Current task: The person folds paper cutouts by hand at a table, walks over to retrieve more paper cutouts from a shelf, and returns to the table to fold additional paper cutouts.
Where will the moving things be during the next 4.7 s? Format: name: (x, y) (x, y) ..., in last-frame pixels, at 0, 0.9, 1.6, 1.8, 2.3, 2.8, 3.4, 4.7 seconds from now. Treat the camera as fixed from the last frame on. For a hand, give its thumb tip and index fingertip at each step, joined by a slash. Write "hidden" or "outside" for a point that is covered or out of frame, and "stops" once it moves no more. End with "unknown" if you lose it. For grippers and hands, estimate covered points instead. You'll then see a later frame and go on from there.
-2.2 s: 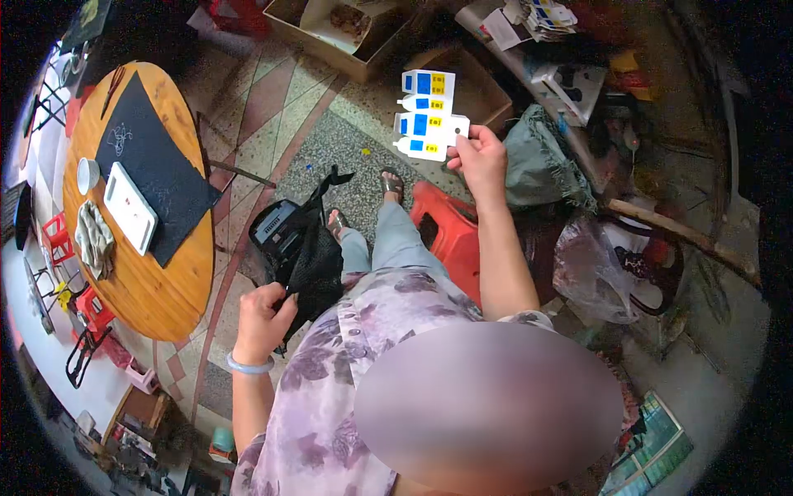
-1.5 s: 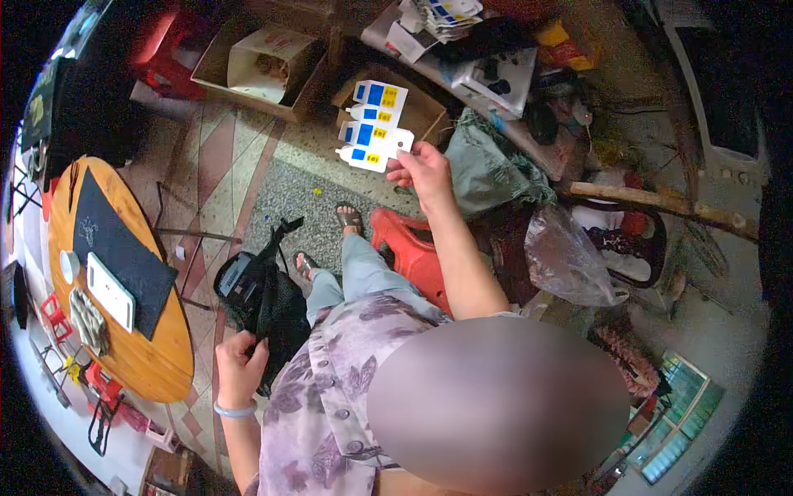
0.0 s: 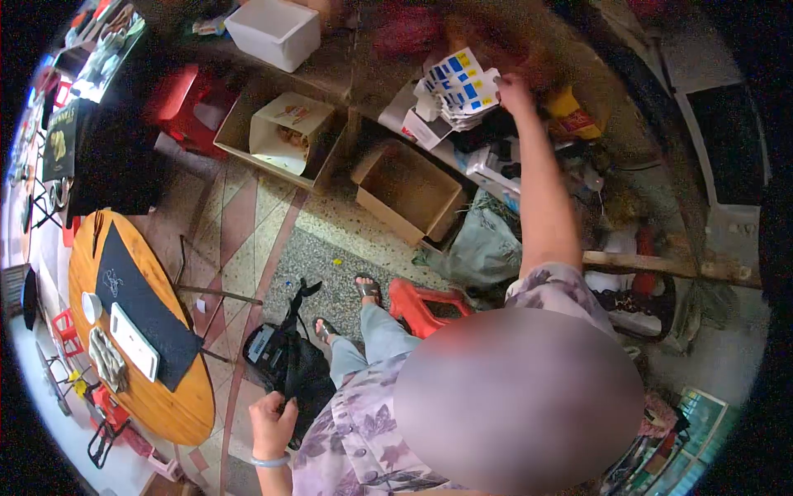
black mesh bag with device: (289, 366) (280, 431) outside outside outside outside (123, 475) (54, 401)
left hand: (293, 401)/(281, 411) (293, 459)/(290, 464) outside outside outside outside (129, 483)/(131, 487) (56, 406)/(57, 409)
right hand: (492, 76)/(496, 80) (383, 333)/(385, 327) (347, 383)/(351, 376) (351, 396)/(358, 389) (192, 475)/(191, 470) (184, 454)/(186, 451) (108, 434)/(109, 430) (71, 342)/(71, 339)

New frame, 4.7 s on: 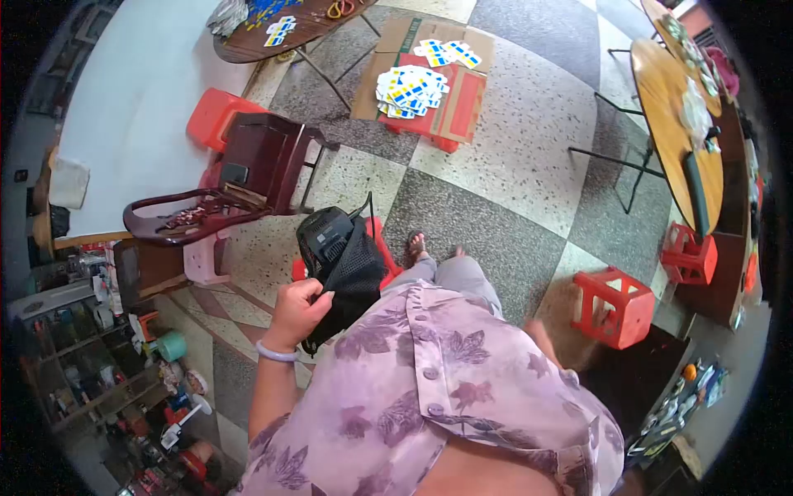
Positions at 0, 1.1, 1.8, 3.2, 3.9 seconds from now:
black mesh bag with device: (339, 267) (231, 115) (209, 100) (203, 94) (191, 105)
left hand: (329, 295)/(315, 300) (218, 104)/(209, 110) (200, 85)/(190, 87) (202, 81)/(196, 84) (186, 100)/(181, 103)
right hand: (516, 325)/(521, 327) (426, 167)/(430, 171) (428, 165)/(430, 170) (313, 62)/(316, 66) (283, 90)/(287, 86)

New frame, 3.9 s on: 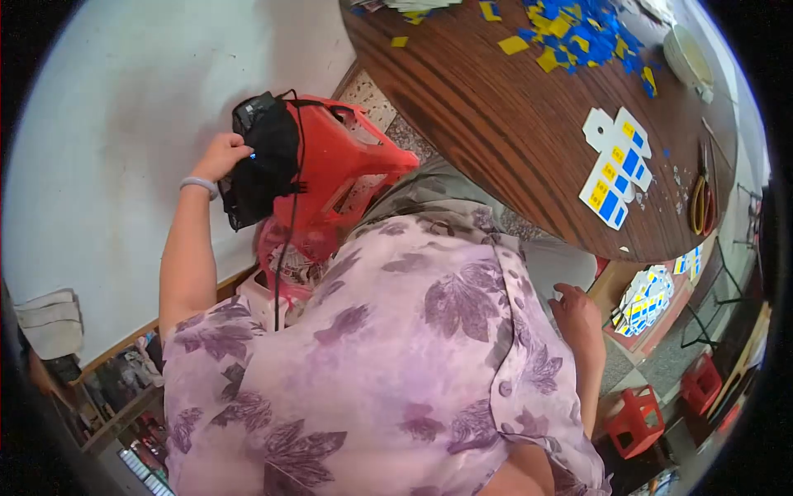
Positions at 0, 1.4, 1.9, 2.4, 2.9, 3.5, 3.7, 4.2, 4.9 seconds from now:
black mesh bag with device: (260, 159) (294, 163) (302, 165) (302, 169) (306, 141) stops
white paper box cutout with blue and yellow patches: (616, 166) (616, 166) (616, 166) (616, 166) (616, 166) (602, 187) (604, 182) (592, 200) (571, 222)
left hand: (249, 151)/(236, 157) (277, 166)/(272, 173) (308, 111)/(296, 97) (312, 103)/(299, 89) (520, 198)/(551, 184) (579, 214)/(585, 204) (592, 192)/(587, 182) (607, 159)/(610, 162) (614, 197)/(620, 201)
right hand: (556, 304)/(560, 290) (522, 274)/(526, 260) (517, 271)/(524, 255) (609, 287)/(620, 274) (582, 260)/(611, 242) (598, 241)/(611, 239) (617, 219)/(626, 225) (594, 265)/(616, 259) (606, 241)/(627, 230)

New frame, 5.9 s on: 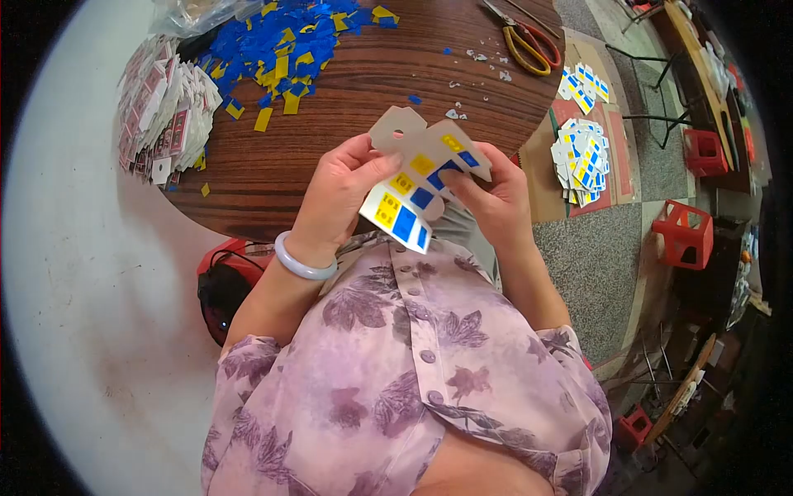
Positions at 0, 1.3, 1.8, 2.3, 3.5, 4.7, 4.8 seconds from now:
white paper box cutout with blue and yellow patches: (420, 177) (426, 202) (428, 195) (428, 199) (413, 163) (441, 125) (445, 129)
left hand: (396, 158)/(406, 146) (415, 173)/(427, 169) (401, 145)/(415, 137) (414, 152)/(414, 152) (410, 166)/(422, 155) (465, 171)/(468, 153) (470, 177)/(474, 156)
right hand: (447, 180)/(446, 149) (433, 152)/(432, 147) (446, 135)/(443, 137) (451, 154)/(449, 150) (477, 175)/(474, 168) (500, 168)/(494, 158) (499, 166)/(488, 164)

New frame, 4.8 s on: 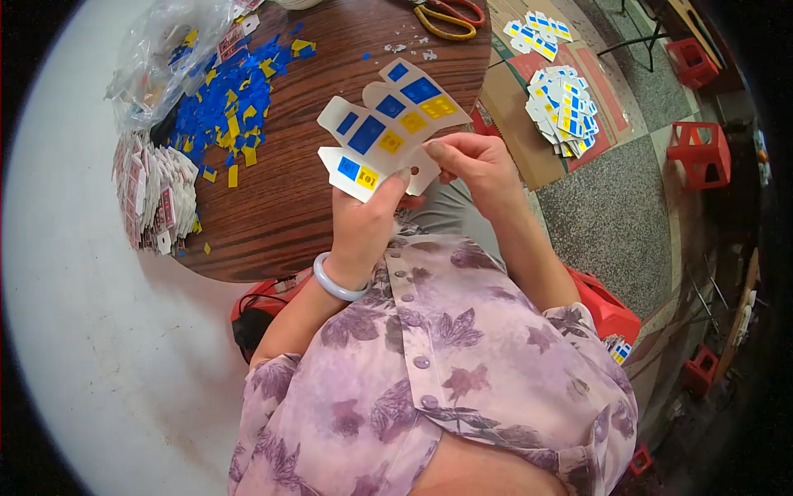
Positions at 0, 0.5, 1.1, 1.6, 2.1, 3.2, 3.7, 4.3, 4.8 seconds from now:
white paper box cutout with blue and yellow patches: (383, 131) (375, 129) (377, 167) (389, 186) (389, 189) (403, 208) (407, 155) (413, 161) (401, 172)
left hand: (402, 172)/(403, 149) (395, 169)/(395, 149) (343, 164)/(346, 135) (382, 179)/(386, 170) (379, 179)/(385, 164) (394, 183)/(399, 169) (338, 147)/(384, 147) (379, 180)/(391, 162) (375, 176)/(380, 145)
right hand: (433, 149)/(425, 151) (430, 149)/(420, 150) (448, 146)/(441, 148) (436, 147)/(439, 139) (445, 131)/(432, 135) (423, 169)/(409, 160) (452, 120)/(442, 122) (471, 150)/(468, 126) (456, 169)/(454, 132)

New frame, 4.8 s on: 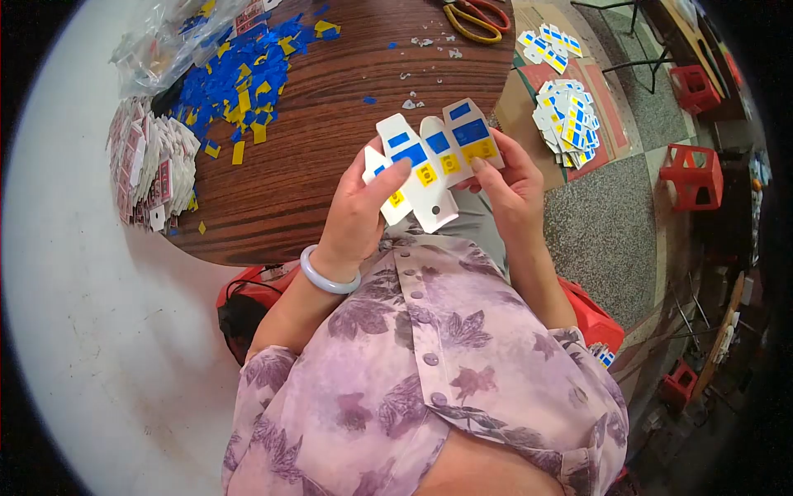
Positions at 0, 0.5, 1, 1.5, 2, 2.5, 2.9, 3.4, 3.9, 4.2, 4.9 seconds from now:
white paper box cutout with blue and yellow patches: (426, 162) (409, 166) (433, 192) (424, 215) (437, 212) (440, 202) (439, 192) (456, 196) (473, 199) (486, 206) (485, 239)
left hand: (404, 162)/(407, 133) (409, 166)/(402, 143) (425, 208)/(440, 173) (407, 219)/(428, 193) (414, 219)/(438, 189) (423, 198)/(434, 162) (410, 196)/(425, 178) (433, 194)/(447, 184) (450, 193)/(463, 184) (467, 198)/(479, 191) (474, 190)/(483, 201)
right hand: (479, 166)/(479, 130) (455, 193)/(461, 152) (450, 153)/(440, 119) (437, 183)/(430, 172) (454, 169)/(447, 155) (471, 161)/(460, 145) (480, 151)/(465, 140) (500, 161)/(485, 155) (517, 171)/(505, 165) (527, 170)/(521, 149) (502, 191)/(501, 184)

